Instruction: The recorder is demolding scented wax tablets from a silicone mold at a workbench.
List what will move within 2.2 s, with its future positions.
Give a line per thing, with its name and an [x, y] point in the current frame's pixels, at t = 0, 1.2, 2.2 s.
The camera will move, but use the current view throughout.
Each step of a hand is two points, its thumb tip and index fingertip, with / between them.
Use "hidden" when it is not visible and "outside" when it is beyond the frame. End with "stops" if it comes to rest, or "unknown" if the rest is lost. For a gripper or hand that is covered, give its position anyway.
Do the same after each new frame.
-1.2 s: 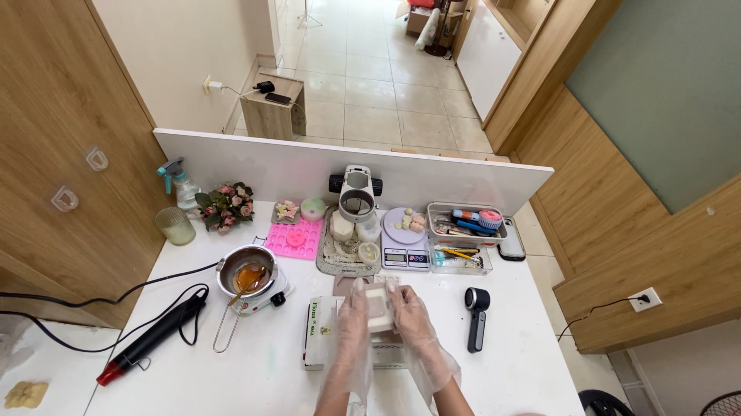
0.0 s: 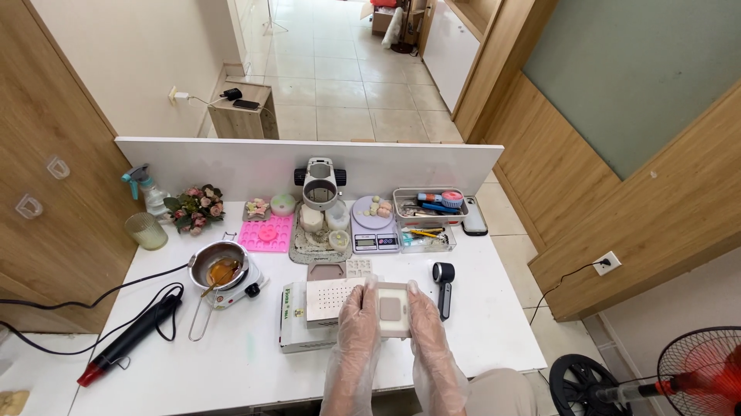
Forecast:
square mauve silicone mold with white wax tablet: [391, 310] [376, 313] [374, 297]
left hand: [372, 282]/[378, 294] [345, 301]/[357, 293] [339, 298]/[366, 301]
right hand: [415, 287]/[392, 294] [398, 288]/[384, 310] [400, 292]/[379, 296]

